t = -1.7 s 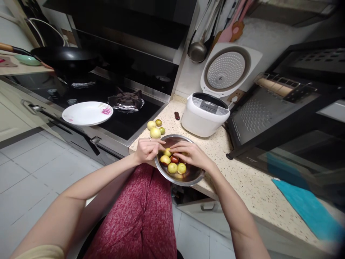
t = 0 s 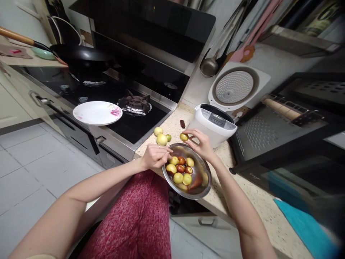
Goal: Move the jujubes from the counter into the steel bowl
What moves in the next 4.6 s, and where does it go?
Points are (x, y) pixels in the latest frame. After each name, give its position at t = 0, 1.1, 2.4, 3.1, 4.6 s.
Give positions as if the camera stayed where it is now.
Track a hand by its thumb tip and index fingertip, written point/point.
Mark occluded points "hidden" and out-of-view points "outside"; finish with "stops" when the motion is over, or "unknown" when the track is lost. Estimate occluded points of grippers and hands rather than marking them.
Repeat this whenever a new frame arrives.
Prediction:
small green jujube: (168, 137) (168, 137) (168, 137) (188, 151) (186, 167)
brown-speckled yellow jujube: (184, 137) (188, 160) hidden hidden hidden
right hand: (184, 141)/(182, 134) (188, 162)/(182, 159) (169, 140)/(165, 136) (188, 156)/(187, 148) (189, 168)/(183, 166)

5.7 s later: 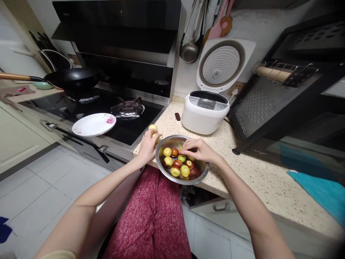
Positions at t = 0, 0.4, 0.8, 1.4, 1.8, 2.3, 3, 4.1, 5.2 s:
large pale yellow jujube: (156, 137) (156, 136) (158, 134) (174, 152) (178, 155) stops
large pale yellow jujube: (153, 129) (153, 129) (153, 129) (153, 129) (153, 129) (154, 129) (155, 128) (190, 147) (191, 159)
left hand: (160, 143)/(163, 136) (158, 142)/(163, 136) (163, 141)/(164, 131) (177, 159)/(185, 148) (179, 161)/(184, 150) (160, 132)/(162, 125) (157, 132)/(160, 126) (174, 156)/(180, 143) (164, 164)/(180, 156)
right hand: (181, 154)/(179, 156) (181, 153)/(179, 155) (181, 153)/(180, 155) (183, 147)/(179, 148) (183, 147)/(180, 149) (183, 148)/(179, 150) (184, 144)/(179, 144) (193, 155)/(187, 143) (193, 149)/(188, 142)

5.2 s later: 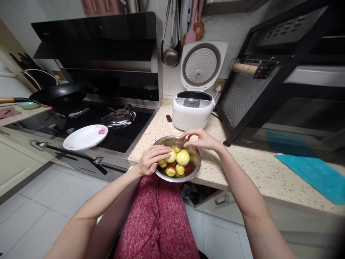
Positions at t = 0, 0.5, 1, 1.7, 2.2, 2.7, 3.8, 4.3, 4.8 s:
steel bowl: (175, 159) (175, 159) (176, 151) (177, 143) (170, 134) (165, 132) (176, 131) (187, 137) (201, 155)
large pale yellow jujube: (170, 156) (170, 155) (172, 148) (171, 141) (166, 134) hidden hidden hidden hidden
large pale yellow jujube: (183, 158) (183, 158) (183, 151) (178, 145) (165, 142) (157, 141) hidden (150, 131) (150, 131)
yellow jujube with red patch: (171, 171) (171, 167) (171, 163) (168, 152) hidden hidden hidden hidden hidden
yellow-green jujube: (180, 169) (180, 169) (180, 162) (176, 154) hidden hidden hidden hidden hidden
left hand: (157, 166)/(172, 156) (168, 185)/(177, 169) (168, 165)/(177, 157) (170, 163)/(170, 138) (172, 147)/(166, 127) (166, 144)/(160, 130) (167, 152)/(165, 134) (171, 159)/(174, 144) (172, 156)/(174, 147)
right hand: (183, 147)/(179, 141) (182, 138)/(180, 139) (185, 137)/(193, 143) (189, 129)/(196, 136) (179, 120)/(184, 125) (175, 116)/(179, 121) (181, 114)/(183, 118) (193, 119)/(199, 125) (217, 140)/(233, 153)

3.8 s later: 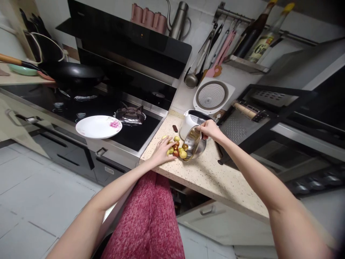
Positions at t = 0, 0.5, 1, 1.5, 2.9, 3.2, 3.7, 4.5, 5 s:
steel bowl: (194, 143) (202, 151) (209, 167) (201, 176) (187, 173) stops
yellow jujube with red patch: hidden hidden hidden hidden hidden hidden (185, 147) (190, 158) (187, 164)
left hand: (176, 159)/(177, 143) (179, 166)/(185, 153) (179, 163)/(183, 156) (180, 155)/(182, 150) (172, 152)/(179, 161) stops
right hand: (197, 130)/(200, 134) (208, 137)/(213, 143) (224, 158)/(233, 171) (213, 166)/(213, 173) (185, 149)/(180, 141) (184, 149)/(179, 144) (184, 149)/(180, 146) (188, 162)/(183, 159) (186, 167)/(181, 165)

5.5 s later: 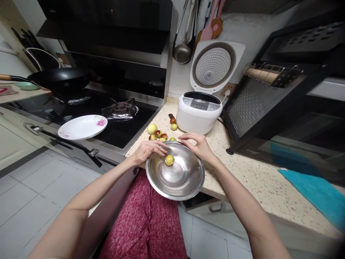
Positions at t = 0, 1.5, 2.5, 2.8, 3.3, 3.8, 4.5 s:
steel bowl: (175, 170) (181, 190) (179, 178) stops
yellow jujube with red patch: (169, 160) (181, 174) (184, 172) (184, 172) (184, 170) (185, 174) (182, 173)
yellow-green jujube: hidden (173, 147) (181, 141) (175, 156) (173, 163) (167, 178) (168, 177)
left hand: (154, 149)/(166, 157) (174, 223)/(177, 219) (173, 205)/(179, 201) (172, 203)/(179, 199) (172, 203)/(179, 198) (173, 207)/(179, 199) (173, 207)/(178, 199)
right hand: (181, 141)/(177, 140) (175, 149)/(169, 145) (181, 146)/(177, 138) (177, 162)/(170, 156) (177, 160)/(170, 154) (178, 141)/(172, 134) (177, 142)/(173, 137)

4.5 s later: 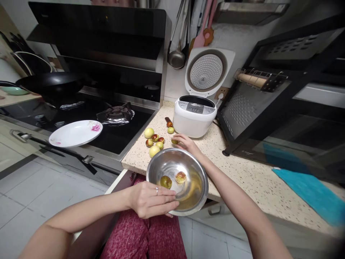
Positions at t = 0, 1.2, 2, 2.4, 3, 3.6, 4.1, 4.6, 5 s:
steel bowl: (177, 181) (177, 175) (176, 170) stops
small green jujube: (175, 141) (173, 162) (168, 160) (166, 159) (167, 160) hidden hidden (164, 165) (164, 165)
brown-speckled yellow jujube: (170, 130) (170, 130) (169, 131) (172, 132) (179, 136) (169, 163) (171, 164) (176, 166) (175, 165)
yellow jujube with red patch: (181, 178) (180, 173) (178, 171) (177, 170) (179, 171) (179, 172) (181, 176) (178, 175) (178, 174)
yellow-green jujube: (166, 183) (172, 178) hidden hidden hidden hidden hidden hidden hidden
left hand: (172, 214)/(177, 205) (169, 200)/(176, 197) (165, 185)/(172, 181) (165, 190)/(171, 180) (164, 189)/(170, 181) (162, 193)/(168, 177) stops
right hand: (174, 145)/(170, 140) (174, 166)/(167, 163) (173, 134)/(166, 131) (170, 134)/(166, 132) (182, 141)/(177, 134) (172, 168)/(165, 162) (172, 169)/(166, 162) (171, 129)/(166, 128) (168, 128)/(164, 126)

